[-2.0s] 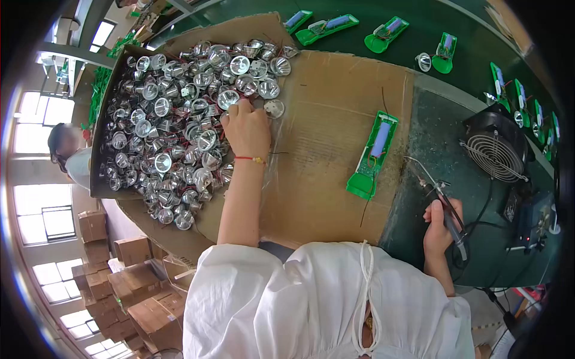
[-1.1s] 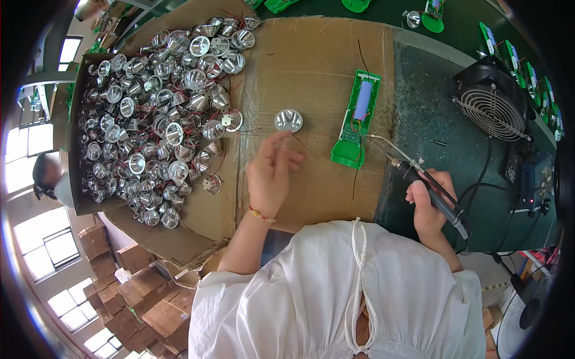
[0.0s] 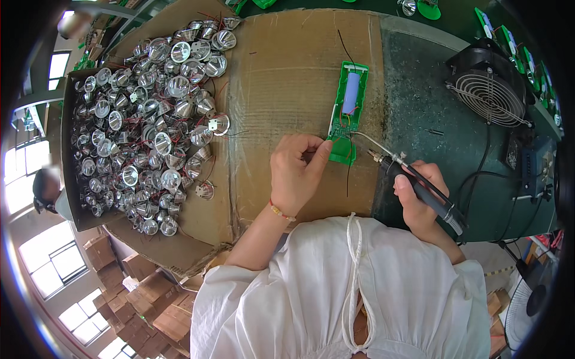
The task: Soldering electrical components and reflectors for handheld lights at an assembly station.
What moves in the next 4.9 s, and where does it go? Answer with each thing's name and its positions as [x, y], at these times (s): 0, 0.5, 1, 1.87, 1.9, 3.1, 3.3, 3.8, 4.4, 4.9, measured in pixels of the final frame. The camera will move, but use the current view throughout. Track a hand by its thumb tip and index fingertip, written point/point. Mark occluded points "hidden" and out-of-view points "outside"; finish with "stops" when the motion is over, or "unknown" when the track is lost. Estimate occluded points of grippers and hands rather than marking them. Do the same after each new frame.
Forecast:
soldering iron with solder feeder: [419, 187] [420, 188] [416, 183] [424, 185] [425, 184] [433, 180] [431, 179] [445, 168] [427, 189] [414, 189]
green light housing with battery: hidden hidden hidden hidden hidden outside [369, 7] [344, 117] stops
silver reflector with wires: hidden hidden [308, 154] [309, 153] [310, 152] [407, 8] stops
silver reflector with wires: hidden hidden hidden hidden hidden hidden hidden hidden [294, 146] [304, 163]
left hand: [328, 143]/[322, 147] [331, 140]/[325, 145] [328, 141]/[322, 143] [328, 142]/[323, 144] [328, 142]/[323, 144] outside [341, 27]/[337, 33] [228, 91]/[224, 95] [280, 124]/[278, 121] [332, 146]/[326, 146]
right hand: [397, 178]/[406, 171] [400, 178]/[408, 171] [396, 173]/[404, 169] [407, 174]/[414, 169] [409, 173]/[416, 168] [410, 169]/[422, 164] [411, 168]/[418, 165] [430, 152]/[431, 151] [412, 178]/[417, 173] [393, 180]/[403, 174]

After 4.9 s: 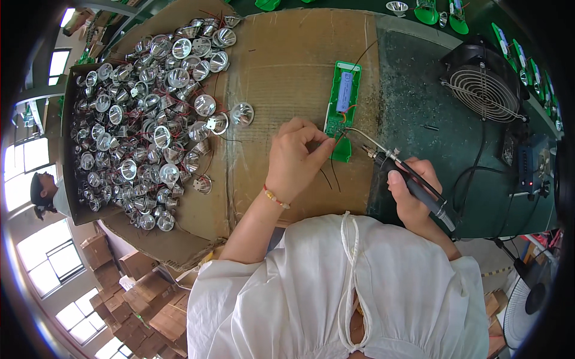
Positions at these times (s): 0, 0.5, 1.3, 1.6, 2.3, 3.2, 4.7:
soldering iron with solder feeder: [411, 182] [412, 180] [424, 187] [416, 181] [413, 169] [434, 172] [440, 174]
green light housing with battery: [341, 111] [341, 111] [341, 111] [341, 111] [341, 111] [344, 106] [440, 5]
silver reflector with wires: [303, 160] [312, 169] [316, 175] [317, 177] [318, 173] [339, 162] [413, 15]
left hand: [329, 141]/[323, 141] [329, 141]/[324, 141] [315, 168]/[315, 153] [325, 141]/[322, 143] [332, 139]/[326, 142] [313, 140]/[311, 141] [222, 117]/[207, 114]
right hand: [390, 173]/[399, 167] [392, 171]/[400, 168] [402, 176]/[411, 170] [394, 170]/[401, 165] [394, 157]/[396, 155] [421, 160]/[426, 158] [426, 158]/[428, 155]

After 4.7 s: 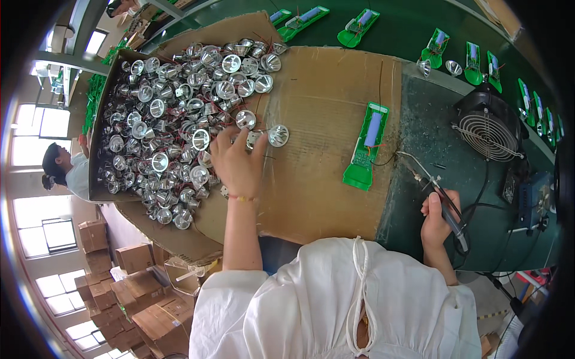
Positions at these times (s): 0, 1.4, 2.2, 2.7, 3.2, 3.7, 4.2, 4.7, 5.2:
soldering iron with solder feeder: [443, 206] [418, 204] [425, 210] [415, 203] [424, 210] [426, 212] [420, 212] [418, 211] [431, 216]
silver reflector with wires: [279, 136] hidden [332, 184] [334, 177] [336, 171] [337, 192] [337, 176] hidden hidden
left hand: [260, 134]/[246, 129] [350, 164]/[344, 168] [352, 176]/[346, 169] [350, 164]/[346, 165] [352, 165]/[346, 167] [357, 186]/[359, 172] [351, 173]/[349, 170] stops
right hand: [432, 192]/[434, 190] [404, 193]/[409, 192] [409, 200]/[415, 196] [399, 193]/[405, 190] [410, 198]/[416, 196] [411, 202]/[417, 200] [404, 201]/[411, 200] [402, 200]/[409, 200] [419, 205]/[425, 200]

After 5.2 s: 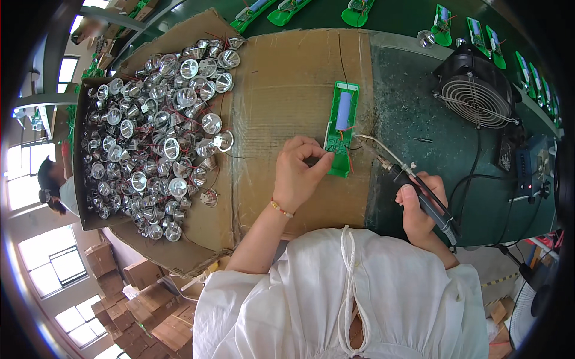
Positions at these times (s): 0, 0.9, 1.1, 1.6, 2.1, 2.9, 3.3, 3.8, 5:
soldering iron with solder feeder: [420, 197] [431, 184] [432, 183] [439, 172] [436, 187] [405, 182] [405, 181] [408, 182] [416, 187]
green light housing with battery: [358, 11] [358, 11] [361, 9] [341, 119] stops
left hand: [328, 156]/[324, 156] [379, 19]/[367, 21] [355, 17]/[343, 21] [310, 144]/[303, 148] [222, 129]/[220, 127] [330, 141]/[325, 140] [331, 140]/[323, 144] stops
right hand: [405, 187]/[412, 181] [417, 176]/[426, 172] [413, 174]/[422, 171] [428, 162]/[433, 159] [424, 176]/[428, 172] [385, 173]/[394, 169] [384, 171]/[392, 168] [390, 172]/[397, 168] [399, 177]/[405, 173]

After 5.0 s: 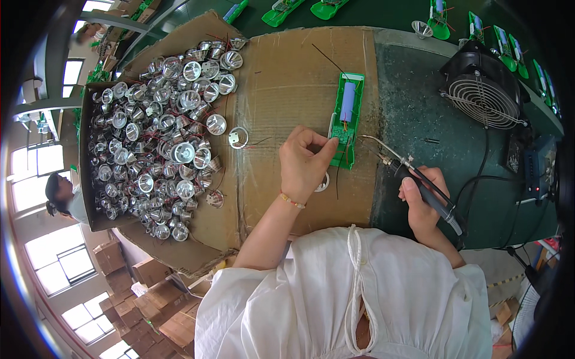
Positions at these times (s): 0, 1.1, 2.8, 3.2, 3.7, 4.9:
soldering iron with solder feeder: [423, 190] [416, 191] [430, 191] [438, 182] [440, 190] [420, 193]
green light housing with battery: [329, 7] hidden outside [345, 89] [349, 135] [349, 135]
silver reflector with wires: [322, 182] hidden [398, 19] stops
silver reflector with wires: [237, 137] [237, 137] [237, 137] [237, 137] hidden [325, 196]
left hand: [334, 140]/[327, 145] [338, 147]/[332, 146] [358, 12]/outside [344, 124]/[356, 101] [264, 137]/[263, 139] [332, 164]/[326, 166]
right hand: [406, 179]/[412, 175] [396, 181]/[404, 176] [409, 178]/[416, 177] [420, 171]/[425, 168] [426, 171]/[429, 168] [401, 179]/[405, 178]

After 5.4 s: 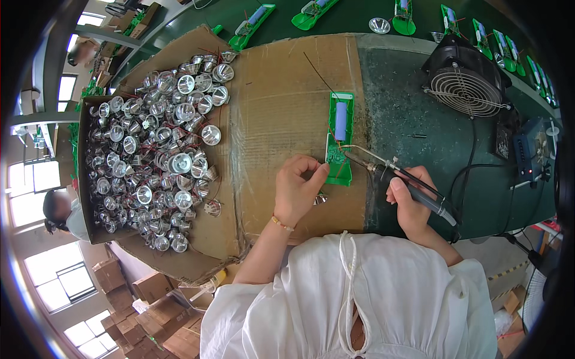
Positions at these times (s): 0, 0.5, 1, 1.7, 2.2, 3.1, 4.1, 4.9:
soldering iron with solder feeder: [412, 189] [418, 194] [411, 199] [419, 190] [420, 185] [428, 175] [424, 184] [403, 192]
silver reflector with wires: [320, 198] [320, 198] [328, 199] [327, 195] [372, 26] stops
silver reflector with wires: hidden hidden hidden hidden hidden hidden [263, 112] [308, 181]
left hand: [324, 167]/[318, 170] [323, 174]/[320, 172] [337, 168]/[333, 168] [336, 165]/[331, 166] [361, 27]/[353, 19] [227, 113]/[214, 113] [239, 116]/[241, 108] [314, 156]/[314, 161]
right hand: [393, 178]/[397, 176] [397, 182]/[401, 179] [391, 189]/[398, 186] [402, 177]/[406, 175] [401, 174]/[408, 171] [413, 161]/[416, 160] [407, 169]/[410, 167] [381, 183]/[390, 178]

